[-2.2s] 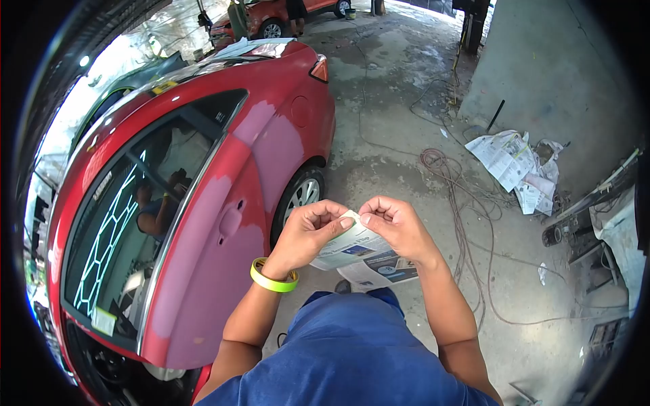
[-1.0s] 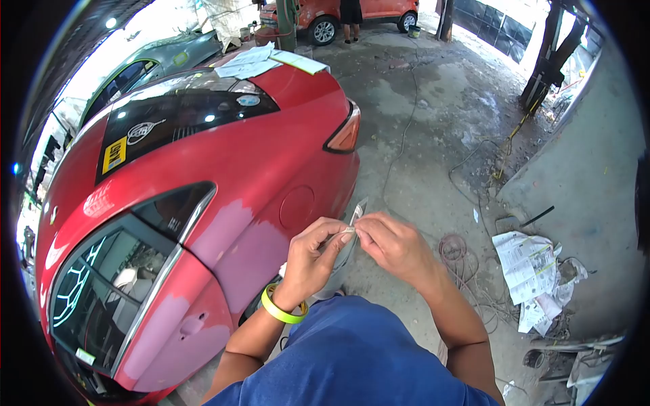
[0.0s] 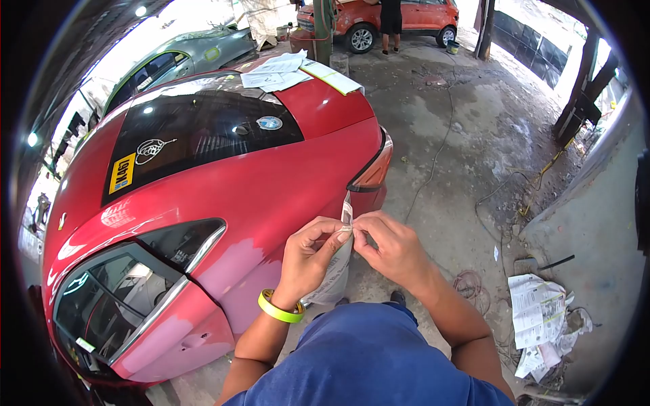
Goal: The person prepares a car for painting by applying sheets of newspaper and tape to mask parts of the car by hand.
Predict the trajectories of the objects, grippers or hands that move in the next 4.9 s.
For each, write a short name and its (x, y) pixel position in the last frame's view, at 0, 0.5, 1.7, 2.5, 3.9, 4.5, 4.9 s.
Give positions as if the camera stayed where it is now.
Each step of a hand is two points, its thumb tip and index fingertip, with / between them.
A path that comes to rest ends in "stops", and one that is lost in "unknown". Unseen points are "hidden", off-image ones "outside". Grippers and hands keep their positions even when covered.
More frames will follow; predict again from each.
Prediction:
folded newspaper sheet: (337, 269) (418, 257) (465, 250) (468, 241) (473, 221) (477, 236) (466, 229)
left hand: (344, 236)/(348, 229) (421, 222)/(421, 220) (468, 213)/(467, 210) (470, 213)/(469, 209) (468, 213)/(467, 212) (471, 215)/(469, 215) (464, 212)/(463, 212)
right hand: (357, 236)/(359, 228) (423, 222)/(433, 219) (468, 213)/(476, 211) (473, 214)/(485, 209) (480, 212)/(476, 210) (481, 218)/(476, 216) (489, 208)/(487, 203)

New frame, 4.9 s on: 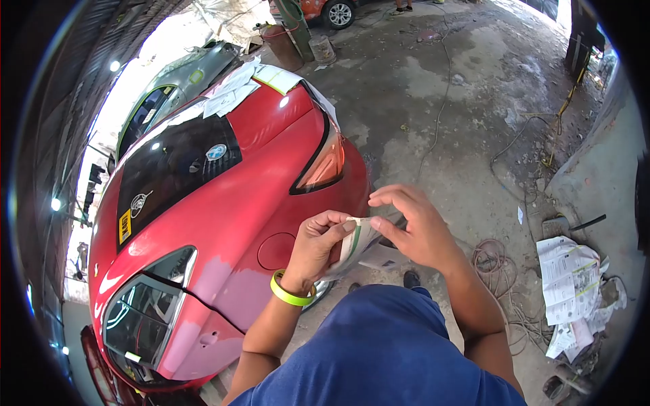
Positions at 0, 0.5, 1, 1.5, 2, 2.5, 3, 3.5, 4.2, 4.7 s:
folded newspaper sheet: (357, 244) (370, 260) (371, 261) (371, 255) (365, 255) (368, 252) (375, 251) (375, 258) stops
left hand: (350, 223)/(353, 221) (364, 233)/(370, 231) (369, 236)/(372, 237) (366, 232)/(373, 235) (365, 237)/(369, 231) (373, 232)/(378, 231) (378, 237)/(379, 233) (379, 239)/(380, 232) (373, 246)/(374, 239) (376, 248)/(376, 244)
right hand: (373, 219)/(376, 209) (381, 236)/(381, 228) (382, 235)/(383, 230) (379, 237)/(381, 231) (377, 232)/(378, 227) (388, 236)/(389, 229) (391, 237)/(394, 233) (394, 240)/(398, 235) (389, 248)/(390, 241) (404, 244)/(401, 237)

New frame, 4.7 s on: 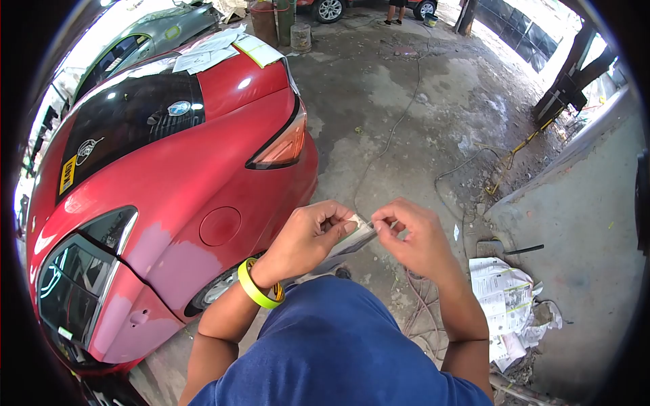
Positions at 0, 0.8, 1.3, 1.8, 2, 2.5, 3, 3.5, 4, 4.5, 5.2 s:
folded newspaper sheet: (350, 242) (356, 247) (346, 190) (348, 205) (352, 212) (369, 215) (372, 243) (368, 247) (360, 259) (370, 264) (363, 230)
left hand: (351, 227)/(350, 224) (351, 246)/(354, 238) (334, 214)/(335, 211) (332, 210)/(334, 207) (343, 195)/(343, 194) (366, 181)/(367, 176) (371, 203)/(372, 203) (374, 208)/(378, 207) (371, 222)/(374, 219) (362, 220)/(363, 215) (358, 204)/(356, 203)
right hand: (380, 226)/(378, 219) (375, 247)/(372, 237) (342, 226)/(345, 217) (350, 198)/(350, 181) (360, 182)/(356, 172) (380, 171)/(375, 174) (395, 203)/(394, 195) (394, 214)/(395, 198) (387, 227)/(389, 214) (377, 224)/(382, 219) (380, 208)/(383, 200)

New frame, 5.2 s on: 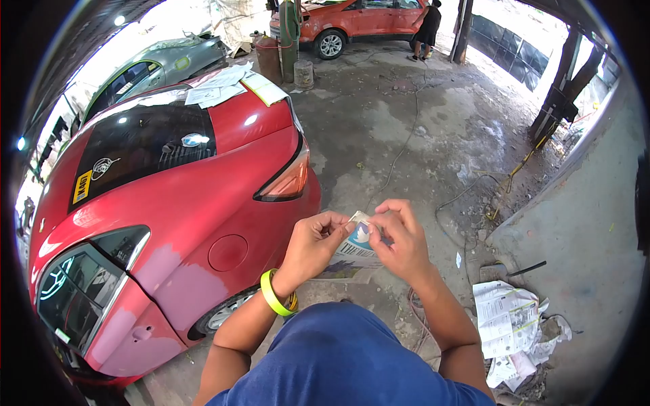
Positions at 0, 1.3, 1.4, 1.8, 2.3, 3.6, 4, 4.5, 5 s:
folded newspaper sheet: (355, 249) (358, 258) (360, 257) (374, 259) (384, 264) (411, 273) (471, 250) (510, 266) (498, 285)
left hand: (351, 227)/(350, 226) (359, 230)/(356, 230) (360, 229)/(358, 226) (375, 232)/(375, 225) (384, 239)/(381, 235) (451, 236)/(448, 237) (497, 227)/(495, 224) (512, 250)/(512, 247) (500, 267)/(498, 267)
right hand: (370, 230)/(372, 222) (364, 229)/(371, 225) (368, 226)/(375, 222) (379, 225)/(382, 224) (390, 228)/(394, 227) (456, 246)/(462, 243) (495, 233)/(503, 231) (512, 251)/(517, 251) (503, 266)/(503, 267)

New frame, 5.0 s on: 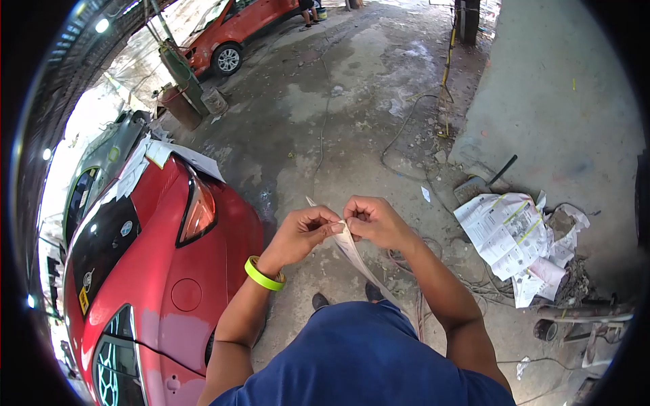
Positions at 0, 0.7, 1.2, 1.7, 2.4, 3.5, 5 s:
folded newspaper sheet: (350, 249) (309, 272) (287, 260) (282, 225) (240, 265) (259, 238) (312, 250)
left hand: (338, 227)/(340, 227) (297, 250)/(300, 251) (263, 246)/(261, 245) (213, 183)/(214, 180) (147, 242)/(152, 241) (182, 241)/(186, 242) (278, 250)/(281, 247)
right hand: (347, 223)/(350, 224) (306, 250)/(305, 243) (452, 193)/(451, 199) (349, 197)/(357, 154) (301, 202)/(294, 199) (311, 177)/(305, 181) (320, 182)/(323, 187)

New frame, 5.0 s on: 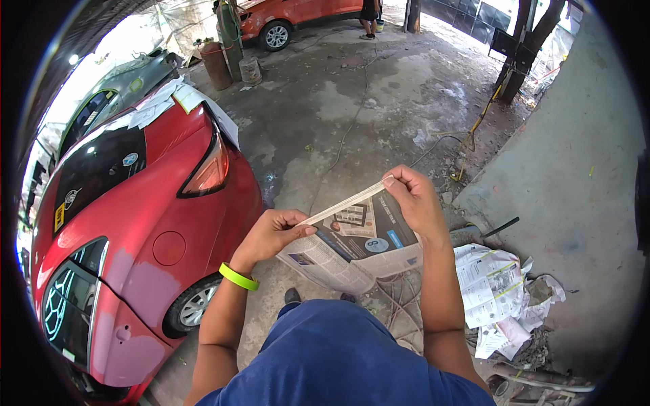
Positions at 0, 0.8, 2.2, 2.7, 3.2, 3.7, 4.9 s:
folded newspaper sheet: (350, 242) (320, 218) (311, 241) (313, 240) (297, 193) (311, 230) (329, 259)
left hand: (312, 232)/(314, 230) (298, 220)/(290, 213) (317, 203)/(321, 200) (314, 213)/(313, 210) (306, 225)/(309, 218) (307, 218)/(312, 216) (313, 227)/(313, 223)
right hand: (383, 181)/(382, 186) (351, 200)/(354, 200) (331, 199)/(331, 199) (324, 213)/(325, 208) (314, 226)/(309, 212) (321, 204)/(317, 193) (324, 217)/(321, 219)

